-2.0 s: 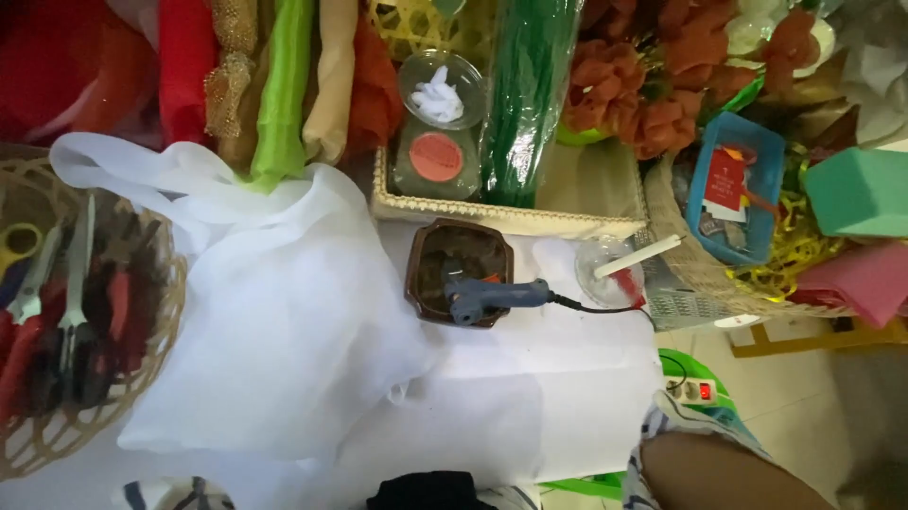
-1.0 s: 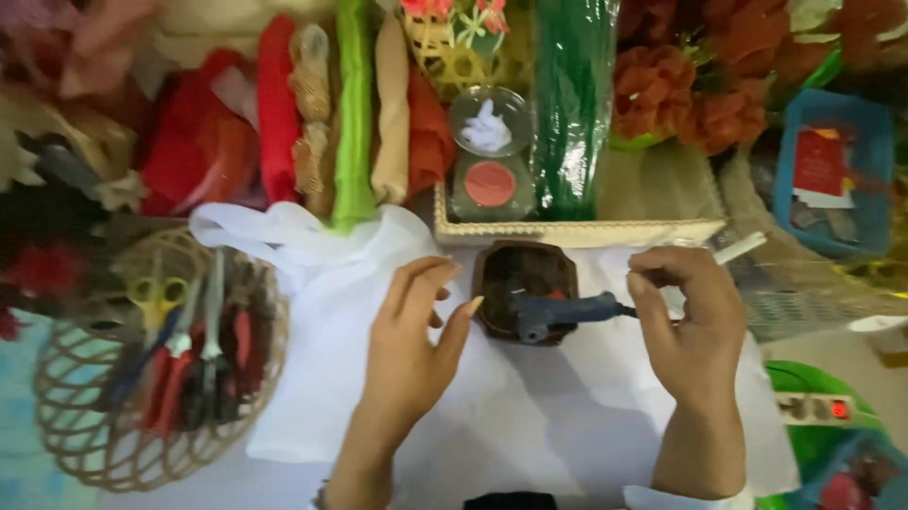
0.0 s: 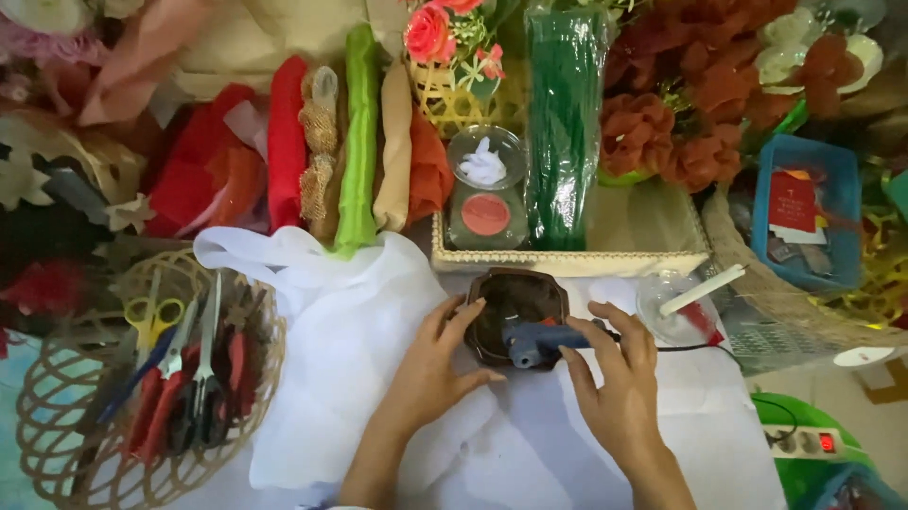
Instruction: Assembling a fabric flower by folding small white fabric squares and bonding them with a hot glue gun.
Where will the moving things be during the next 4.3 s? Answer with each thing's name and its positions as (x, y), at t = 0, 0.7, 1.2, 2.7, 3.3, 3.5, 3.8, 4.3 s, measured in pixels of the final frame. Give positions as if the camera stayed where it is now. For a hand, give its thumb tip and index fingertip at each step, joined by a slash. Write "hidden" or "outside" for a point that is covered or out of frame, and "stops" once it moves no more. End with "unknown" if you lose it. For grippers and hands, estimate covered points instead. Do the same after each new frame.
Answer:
right hand: (566, 349)/(569, 321) (568, 353)/(567, 333) (568, 358)/(566, 342) (583, 376)/(588, 362) (599, 388)/(603, 374) (590, 392)/(591, 376) (599, 362)/(610, 339) (581, 335)/(599, 321)

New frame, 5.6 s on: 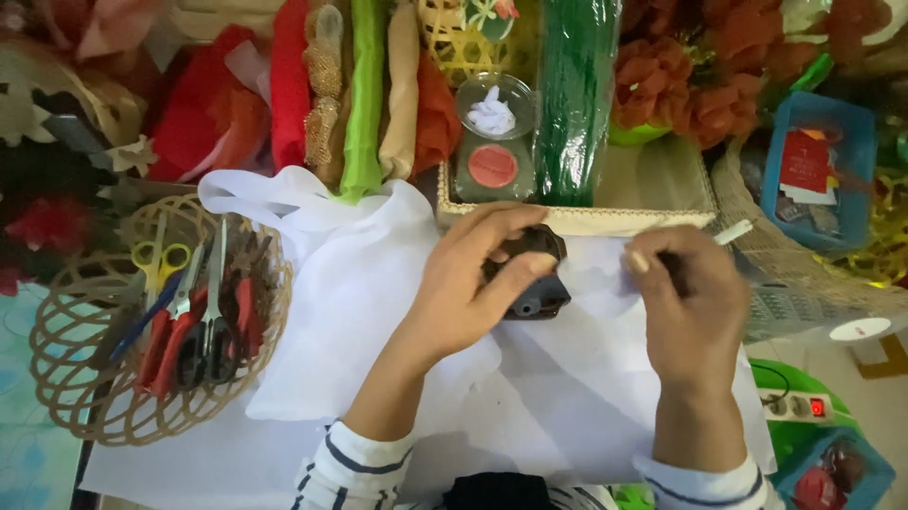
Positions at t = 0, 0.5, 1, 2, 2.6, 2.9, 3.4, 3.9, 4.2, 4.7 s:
small round white fabric piece: (604, 275) (551, 222) (553, 201) (545, 211) (531, 208) (530, 207) (530, 206) (547, 219) (553, 221) (563, 201)
left hand: (540, 256)/(540, 213) (518, 220)/(508, 240) (521, 214)/(529, 207) (511, 209)/(518, 198) (501, 209)/(509, 199) (500, 211)/(507, 199) (505, 217)/(507, 197) (513, 218)/(512, 202) (522, 217)/(526, 210) (561, 243)/(547, 191)
right hand: (634, 249)/(633, 258) (602, 182)/(600, 187) (612, 207)/(575, 197) (591, 201)/(590, 195) (610, 211)/(619, 195) (623, 220)/(631, 208) (647, 220)/(638, 211) (571, 249)/(593, 201) (583, 239)/(581, 221) (587, 204)/(612, 200)

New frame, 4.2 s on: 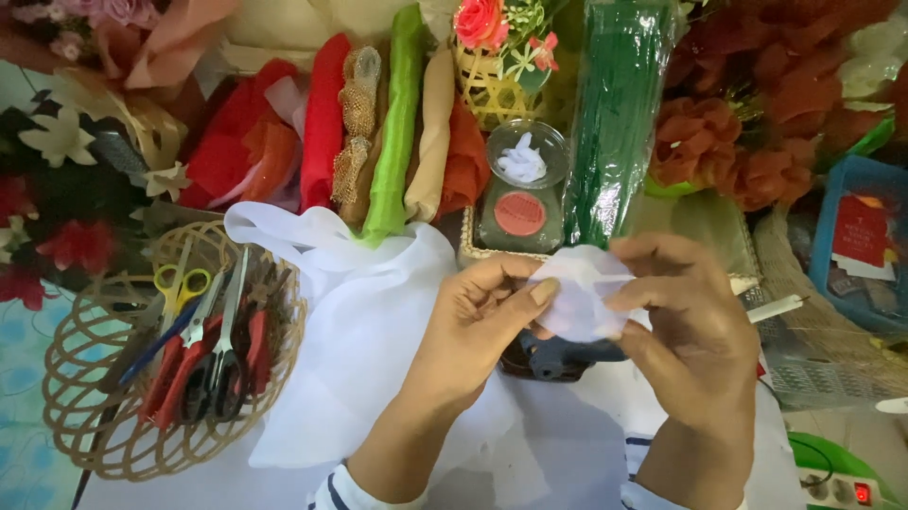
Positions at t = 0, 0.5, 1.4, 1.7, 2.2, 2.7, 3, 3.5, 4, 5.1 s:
small round white fabric piece: (583, 293) (596, 272) (563, 296) (581, 276) (567, 286) (569, 296) (568, 301) (572, 314) (572, 314) (570, 300)
left hand: (550, 291)/(555, 280) (592, 328)/(579, 265) (561, 303)/(569, 293) (584, 310)/(559, 255) (561, 292)/(564, 278) (564, 300)/(565, 290) (555, 297)/(558, 284) (551, 304)/(567, 293) (551, 304)/(565, 291) (561, 300)/(552, 292)
right hand: (616, 322)/(616, 302) (621, 281)/(650, 280) (595, 297)/(604, 262) (602, 286)/(602, 264) (590, 293)/(590, 274) (586, 299)/(583, 284) (587, 294)/(584, 282) (593, 295)/(588, 293) (597, 299)/(587, 302) (585, 296)/(582, 280)

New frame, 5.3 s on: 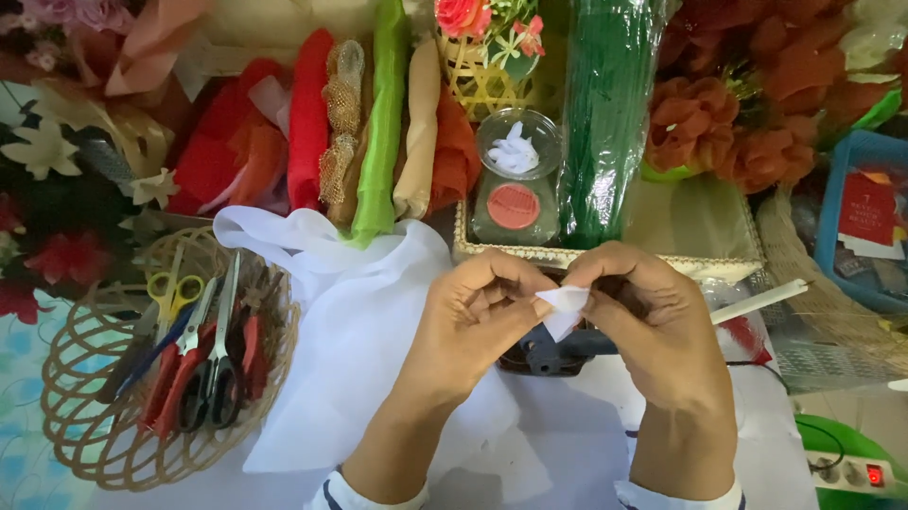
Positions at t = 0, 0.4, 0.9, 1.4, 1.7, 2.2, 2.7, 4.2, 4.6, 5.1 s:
small round white fabric piece: (562, 307) (573, 319) (574, 323) (570, 316) (569, 296) (573, 293) (563, 291) (564, 311) stops
left hand: (550, 302)/(545, 292) (550, 312)/(559, 302) (541, 314)/(556, 312) (558, 321)/(550, 303) (549, 310)/(535, 282) (561, 314)/(554, 287) (551, 298)/(550, 281) (542, 301)/(555, 289) (537, 303)/(551, 295) (535, 301)/(549, 298)
right hand: (578, 294)/(570, 285) (596, 299)/(581, 298) (597, 306)/(583, 314) (599, 305)/(583, 308) (598, 291)/(596, 262) (595, 287)/(590, 272) (580, 291)/(585, 267) (584, 297)/(576, 293) stops

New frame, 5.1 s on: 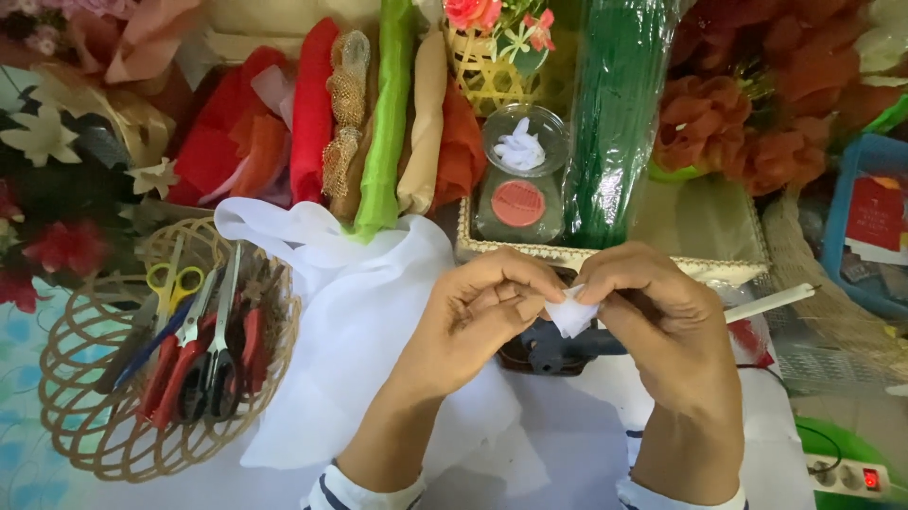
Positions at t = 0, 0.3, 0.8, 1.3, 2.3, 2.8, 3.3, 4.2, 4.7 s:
small round white fabric piece: (572, 313) (576, 316) (566, 289) (566, 278) (568, 284) (560, 286) (549, 278) (567, 276) (577, 269)
left hand: (542, 301)/(557, 298) (550, 318)/(558, 300) (550, 297)/(541, 283) (552, 288)/(545, 276) (550, 297)/(555, 279) (541, 290)/(540, 283) (529, 280)/(521, 276) (543, 287)/(545, 285) (552, 290)/(561, 286)
right hand: (595, 299)/(583, 298) (593, 302)/(586, 301) (610, 280)/(598, 254) (571, 287)/(591, 259) (580, 287)/(611, 255) (574, 288)/(594, 269) (570, 297)/(555, 285) (575, 280)/(588, 281) (580, 278)/(592, 282)

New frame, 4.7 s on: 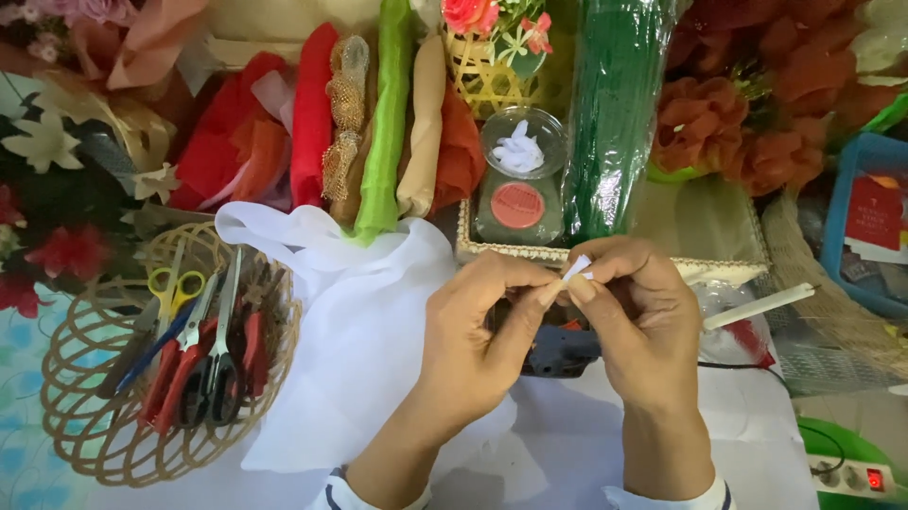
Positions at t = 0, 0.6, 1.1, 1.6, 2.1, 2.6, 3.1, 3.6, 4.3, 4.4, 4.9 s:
small round white fabric piece: (575, 271) (578, 277) (575, 283) (558, 284) (567, 283) (553, 285) (546, 288) (544, 290) (549, 308) (550, 308) (539, 308)
left hand: (550, 292)/(559, 288) (548, 293)/(557, 277) (539, 296)/(555, 284) (534, 283)/(544, 284) (538, 291)/(552, 285) (546, 296)/(549, 288) (542, 299)/(543, 287) (543, 297)/(544, 285) (539, 306)/(533, 300) (537, 305)/(533, 300) (523, 302)/(514, 294)
right hand: (579, 280)/(590, 284) (573, 289)/(583, 295) (580, 294)/(585, 290) (564, 300)/(575, 255) (566, 289)/(570, 278) (568, 287)/(568, 281) (562, 292)/(564, 280) (564, 293)/(564, 286) (562, 307)/(558, 301) (562, 307)/(559, 302) (549, 325)/(543, 304)

